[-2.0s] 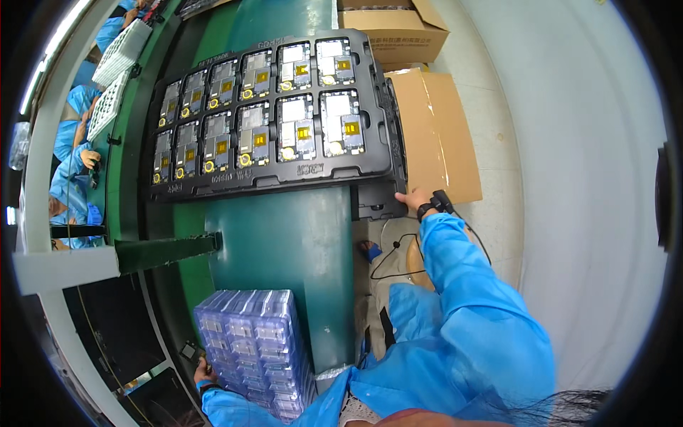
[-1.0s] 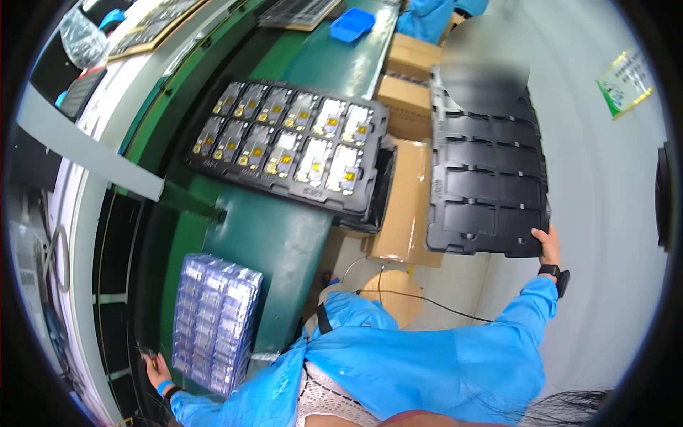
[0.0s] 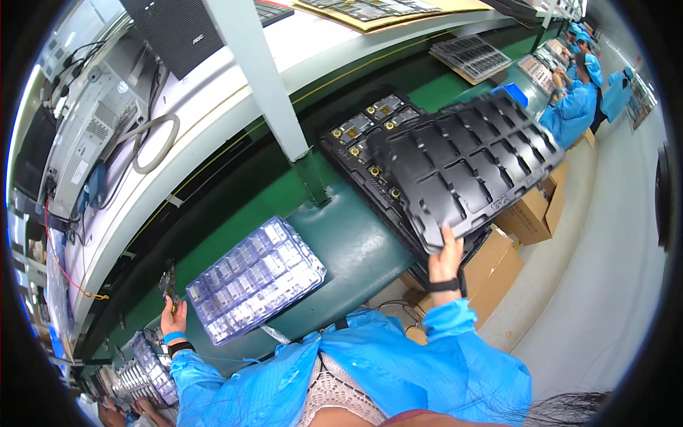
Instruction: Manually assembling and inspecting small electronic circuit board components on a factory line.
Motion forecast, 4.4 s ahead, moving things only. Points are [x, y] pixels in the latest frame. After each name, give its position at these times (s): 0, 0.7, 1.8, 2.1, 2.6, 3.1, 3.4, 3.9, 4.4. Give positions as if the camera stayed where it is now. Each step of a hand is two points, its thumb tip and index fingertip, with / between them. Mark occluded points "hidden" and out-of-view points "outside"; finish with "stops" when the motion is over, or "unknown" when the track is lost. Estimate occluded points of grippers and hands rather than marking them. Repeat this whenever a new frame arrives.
black plastic compartment tray: [470, 162] [434, 157] [421, 178] [415, 182] [411, 188] stops
circuit board with yellow ring: [169, 288] [172, 298] [188, 307] [190, 307] [232, 341] [163, 351] [169, 344] [165, 334] [168, 331]
left hand: [166, 300]/[169, 300] [169, 311]/[174, 311] [190, 323]/[189, 315] [190, 323]/[189, 312] [227, 353]/[221, 339] [164, 369]/[154, 359] [169, 363]/[160, 352] [163, 352]/[155, 342] [167, 350]/[160, 338]
right hand: [446, 229]/[454, 221] [429, 203]/[433, 187] [405, 225]/[410, 208] [401, 219]/[408, 198] [240, 335]/[238, 323] [232, 307]/[224, 301] [240, 332]/[227, 318] [270, 321]/[264, 318] [272, 316]/[271, 314]

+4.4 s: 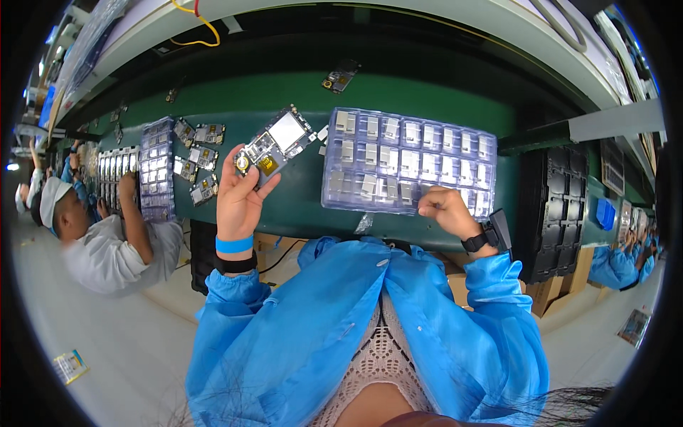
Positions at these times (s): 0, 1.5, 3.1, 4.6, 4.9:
circuit board with yellow ring: [274, 146] [322, 163] [477, 192] [483, 188] [487, 192]
small metal shield cover: hidden [362, 128] [476, 186] [482, 188] [481, 190]
left hand: [252, 173]/[245, 147] [313, 184]/[298, 162] [472, 210]/[466, 174] [468, 195]/[463, 177] [470, 195]/[465, 177]
right hand: [424, 214]/[425, 212] [368, 131]/[366, 120] [486, 189]/[488, 182] [492, 188]/[502, 182] [493, 190]/[516, 170]

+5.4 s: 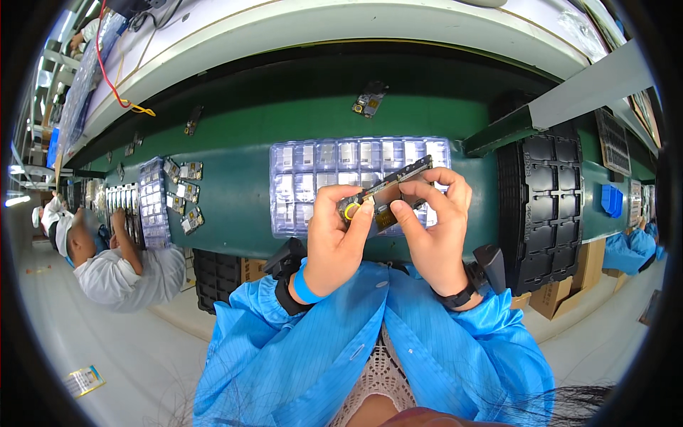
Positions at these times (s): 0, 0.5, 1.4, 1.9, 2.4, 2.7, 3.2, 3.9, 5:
circuit board with yellow ring: [386, 196] [387, 201] [386, 199] [383, 194] [328, 200] [324, 199] [323, 214] [371, 188] [409, 202]
circuit board with yellow ring: [370, 99] [370, 99] [370, 99] [370, 99] [402, 103] [402, 102] [417, 108] [466, 218] hidden
small metal shield cover: [384, 195] [385, 200] [382, 196] [377, 190] [317, 202] [313, 199] [314, 213] [356, 186] [409, 200]
left hand: [369, 212]/[358, 195] [369, 211]/[359, 195] [367, 202]/[358, 191] [359, 199]/[351, 188] [301, 215]/[294, 209] [297, 214]/[291, 210] [306, 224]/[297, 219] [339, 194]/[335, 183] [390, 215]/[387, 187]
right hand: [402, 210]/[409, 193] [403, 209]/[407, 196] [402, 204]/[404, 190] [419, 165]/[424, 150] [406, 117]/[412, 86] [413, 116]/[420, 85] [425, 109]/[430, 92] [474, 211]/[477, 199] [424, 197]/[428, 192]

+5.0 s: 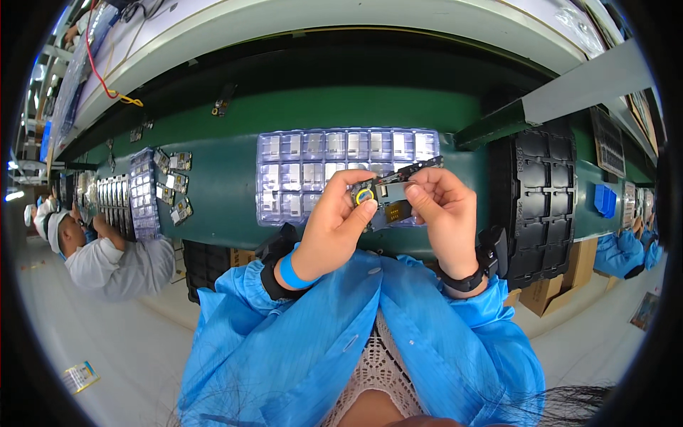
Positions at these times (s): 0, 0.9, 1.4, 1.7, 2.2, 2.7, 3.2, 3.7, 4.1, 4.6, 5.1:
circuit board with yellow ring: [395, 194] [396, 191] [395, 191] [396, 190] [395, 187] [397, 188] [397, 193] [394, 175] [393, 177] [398, 190] [399, 198]
small metal shield cover: [395, 192] [396, 187] [396, 186] [396, 185] [392, 188] [390, 189] [390, 191] [389, 174] [389, 176] [390, 186] [396, 194]
left hand: [375, 207]/[372, 178] [376, 200]/[376, 171] [376, 201]/[376, 172] [375, 201]/[376, 174] [376, 200]/[369, 184] [378, 200]/[371, 181] [375, 202]/[368, 183] [373, 190]/[362, 174] [372, 191]/[361, 174] [375, 194]/[368, 177] [378, 200]/[373, 183]

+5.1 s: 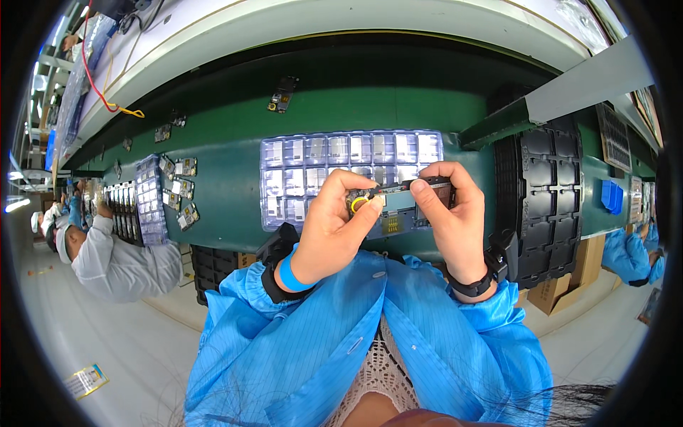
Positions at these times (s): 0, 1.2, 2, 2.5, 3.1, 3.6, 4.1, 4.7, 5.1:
circuit board with yellow ring: [400, 204] [404, 206] [545, 159] hidden hidden hidden hidden hidden hidden
clear plastic compartment tray: [352, 176] [352, 176] [352, 176] [335, 185] [349, 180] [340, 180] [94, 192] [64, 95] [70, 98]
small metal shield cover: [397, 200] [400, 200] [542, 149] hidden hidden hidden hidden hidden hidden
left hand: [378, 207]/[373, 189] [389, 207]/[380, 188] [376, 183]/[372, 168] [261, 200]/[247, 199] [255, 201]/[255, 199] [230, 204]/[237, 201] [174, 261]/[176, 245] [205, 265]/[210, 253] [207, 244]/[216, 232]
right hand: [417, 189]/[423, 179] [414, 207]/[428, 191] [556, 162]/[565, 154] [541, 115]/[546, 109] [554, 142]/[562, 143] [436, 200]/[432, 193] [92, 138]/[100, 110] [66, 101]/[73, 95] [201, 203]/[206, 198]

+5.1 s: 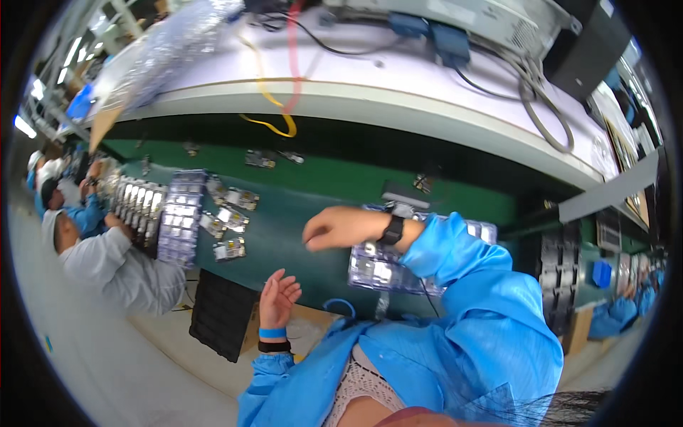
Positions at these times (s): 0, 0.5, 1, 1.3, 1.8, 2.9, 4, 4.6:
circuit board with yellow ring: [423, 183] [432, 192] [448, 188] [499, 250] [472, 268] [495, 277] [493, 271] [493, 269]
small metal shield cover: hidden hidden hidden hidden [481, 281] [489, 274] [488, 268] [488, 266]
left hand: [275, 283]/[285, 274] [331, 284]/[332, 280] [351, 267]/[353, 263] [422, 272]/[424, 254] [444, 272]/[440, 240] [479, 294]/[480, 261] [483, 289]/[482, 255] [483, 287]/[483, 255]
right hand: [316, 244]/[313, 240] [437, 185]/[442, 178] [459, 181]/[462, 172] [521, 239]/[521, 226] [484, 291]/[485, 283] [499, 275]/[499, 268] [500, 267]/[498, 262] [499, 265]/[498, 262]

